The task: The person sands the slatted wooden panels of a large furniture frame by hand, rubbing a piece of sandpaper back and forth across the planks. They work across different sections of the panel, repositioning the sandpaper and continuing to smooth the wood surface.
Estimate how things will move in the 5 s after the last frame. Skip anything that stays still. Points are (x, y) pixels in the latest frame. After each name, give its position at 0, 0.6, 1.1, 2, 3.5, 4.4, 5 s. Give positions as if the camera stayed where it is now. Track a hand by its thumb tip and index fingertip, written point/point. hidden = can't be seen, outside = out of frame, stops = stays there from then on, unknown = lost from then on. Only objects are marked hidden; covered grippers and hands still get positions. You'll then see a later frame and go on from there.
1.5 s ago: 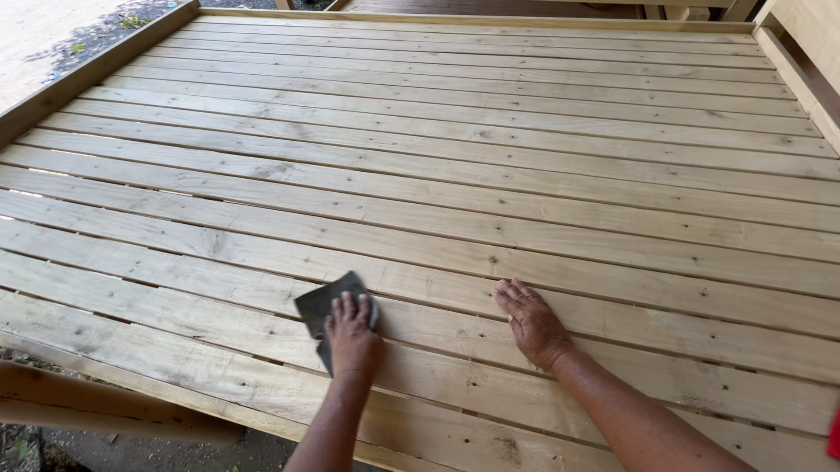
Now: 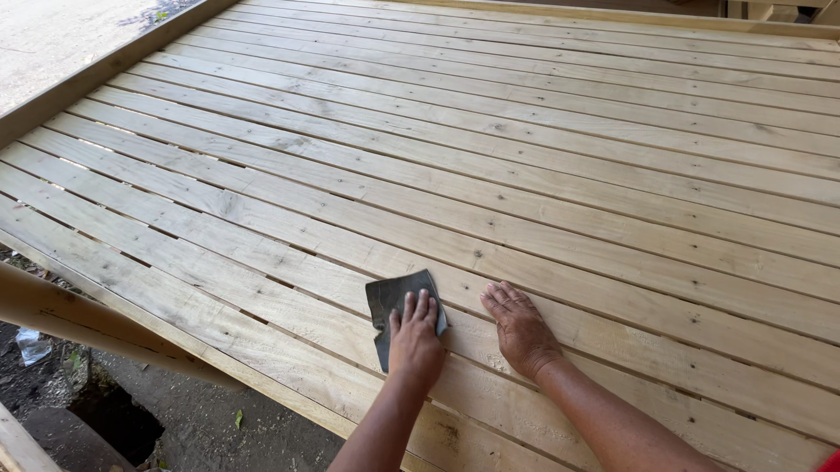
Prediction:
dark sandpaper sheet: (404, 311) (422, 355) (420, 343) (343, 312) (227, 286) (310, 285) (303, 270)
left hand: (428, 336)/(433, 297) (435, 382)/(452, 342) (437, 370)/(445, 335) (378, 326)/(371, 290) (255, 293)/(262, 263) (311, 307)/(340, 287) (316, 297)/(332, 267)
right hand: (501, 315)/(484, 292) (494, 319)/(480, 294) (484, 319)/(475, 292) (475, 320)/(468, 292) (415, 303)/(424, 274) (414, 306)/(409, 276) (442, 317)/(438, 285)

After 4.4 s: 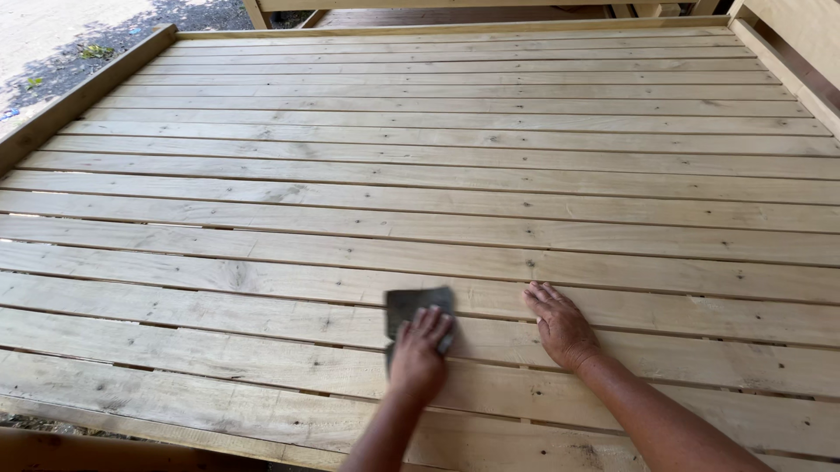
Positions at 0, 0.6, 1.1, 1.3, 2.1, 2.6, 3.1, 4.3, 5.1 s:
dark sandpaper sheet: (419, 321) (403, 307) (467, 317) (424, 315) (386, 302) (387, 279) (388, 276) (430, 290) (244, 319)
left hand: (431, 345)/(450, 314) (428, 332)/(431, 296) (483, 345)/(493, 309) (453, 327)/(447, 291) (403, 327)/(412, 290) (401, 301)/(415, 270) (402, 297)/(415, 267) (450, 304)/(453, 272) (283, 326)/(273, 289)
right hand: (538, 313)/(520, 285) (564, 317)/(546, 286) (576, 313)/(558, 287) (572, 313)/(554, 284) (496, 304)/(493, 271) (476, 297)/(478, 264) (469, 288)/(473, 256) (473, 284)/(473, 252) (446, 288)/(457, 254)

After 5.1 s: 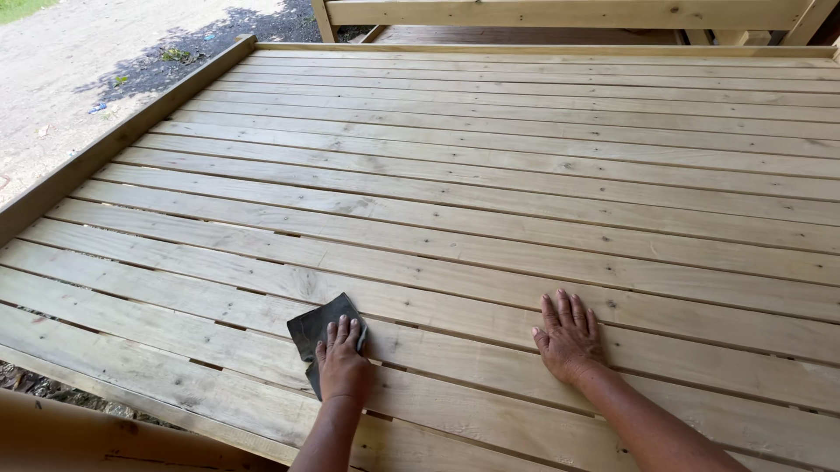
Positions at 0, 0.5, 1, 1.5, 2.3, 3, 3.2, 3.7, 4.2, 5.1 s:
dark sandpaper sheet: (327, 336) (306, 334) (320, 336) (303, 339) (355, 335) (352, 354) (319, 332) (337, 336) (340, 348) (463, 355)
left hand: (364, 347)/(355, 307) (337, 349)/(334, 310) (354, 353)/(357, 319) (335, 351)/(332, 319) (381, 354)/(386, 320) (376, 369)/(382, 333) (356, 345)/(347, 310) (373, 352)/(371, 314) (365, 371)/(372, 326) (484, 378)/(494, 336)
right hand: (532, 325)/(544, 289) (482, 336)/(492, 300) (473, 336)/(485, 301) (470, 337)/(485, 300) (472, 339)/(488, 299) (470, 349)/(489, 299) (465, 360)/(489, 299) (463, 364)/(482, 300) (481, 348)/(480, 305) (543, 348)/(504, 310)

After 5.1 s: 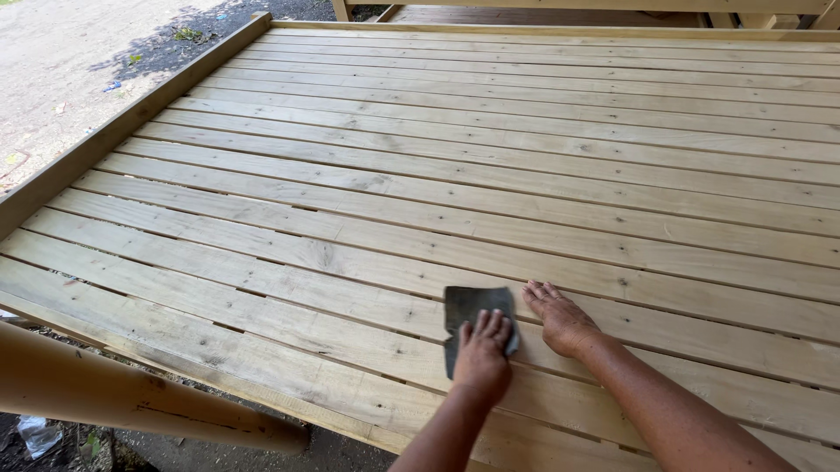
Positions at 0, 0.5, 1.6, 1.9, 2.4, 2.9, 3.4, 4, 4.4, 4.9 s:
dark sandpaper sheet: (478, 323) (439, 308) (551, 287) (460, 272) (440, 268) (439, 270) (485, 276) (510, 281) (626, 343) (444, 321)
left hand: (497, 343)/(507, 305) (461, 327)/(468, 287) (560, 315)/(577, 316) (465, 296)/(482, 294) (442, 292)/(464, 290) (442, 293)/(465, 292) (483, 302)/(507, 301) (518, 304)/(534, 301) (655, 375)/(665, 368) (478, 336)/(475, 300)
right hand: (554, 319)/(518, 283) (565, 316)/(524, 286) (593, 302)/(588, 279) (592, 305)/(579, 279) (565, 285)/(546, 261) (575, 293)/(549, 266) (599, 292)/(569, 271) (670, 303)/(638, 276) (670, 298)/(643, 276) (667, 297)/(642, 274)

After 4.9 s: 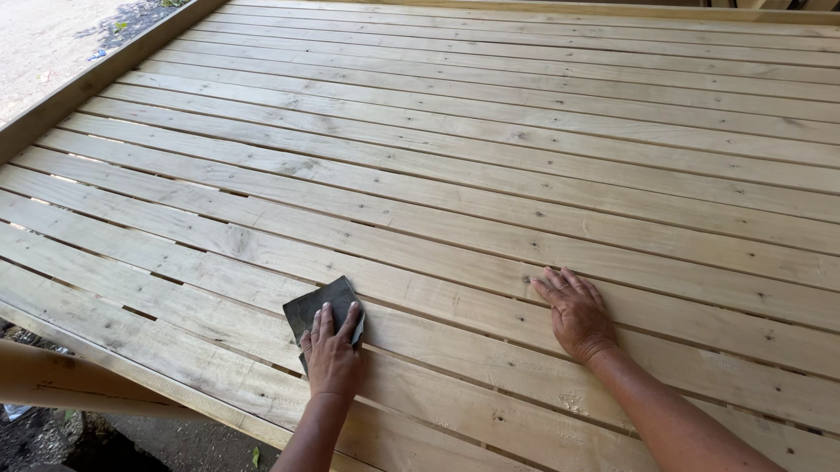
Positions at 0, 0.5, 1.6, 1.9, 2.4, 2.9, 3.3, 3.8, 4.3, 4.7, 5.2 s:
dark sandpaper sheet: (324, 317) (337, 330) (345, 332) (435, 355) (341, 335) (299, 341) (262, 351) (318, 355) (372, 376) (317, 360) (319, 357)
left hand: (359, 333)/(362, 296) (366, 351)/(369, 309) (367, 358)/(372, 313) (455, 388)/(464, 348) (373, 350)/(372, 312) (335, 348)/(327, 312) (301, 344)/(284, 317) (330, 380)/(341, 331) (391, 401)/(395, 361) (336, 382)/(342, 339) (349, 372)/(351, 335)
right hand: (554, 301)/(532, 276) (553, 301)/(533, 276) (551, 303)/(532, 275) (550, 302)/(531, 275) (550, 304)/(532, 275) (551, 303)/(531, 275) (547, 305)/(528, 274) (535, 317)/(531, 284) (534, 320)/(532, 286) stops

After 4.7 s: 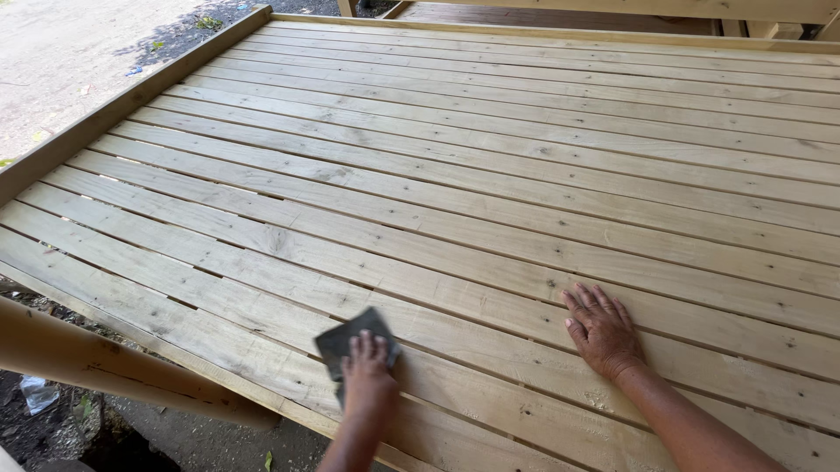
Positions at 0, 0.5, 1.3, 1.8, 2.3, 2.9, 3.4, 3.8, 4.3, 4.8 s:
dark sandpaper sheet: (357, 347) (360, 344) (462, 379) (398, 390) (398, 385) (356, 347) (476, 358) (461, 343) (448, 334) (497, 351)
left hand: (375, 369)/(379, 330) (389, 358)/(390, 325) (468, 409)/(487, 382) (410, 413)/(422, 384) (402, 407)/(420, 384) (371, 373)/(384, 336) (480, 390)/(501, 363) (469, 373)/(488, 348) (460, 362)/(474, 327) (499, 384)/(519, 359)
right hand: (563, 316)/(561, 284) (562, 320)/(560, 288) (566, 323)/(560, 296) (565, 328)/(561, 299) (570, 334)/(564, 307) (570, 331)/(563, 305) (570, 322)/(560, 300) (578, 324)/(564, 302) (580, 327)/(563, 304) (603, 363)/(577, 330)

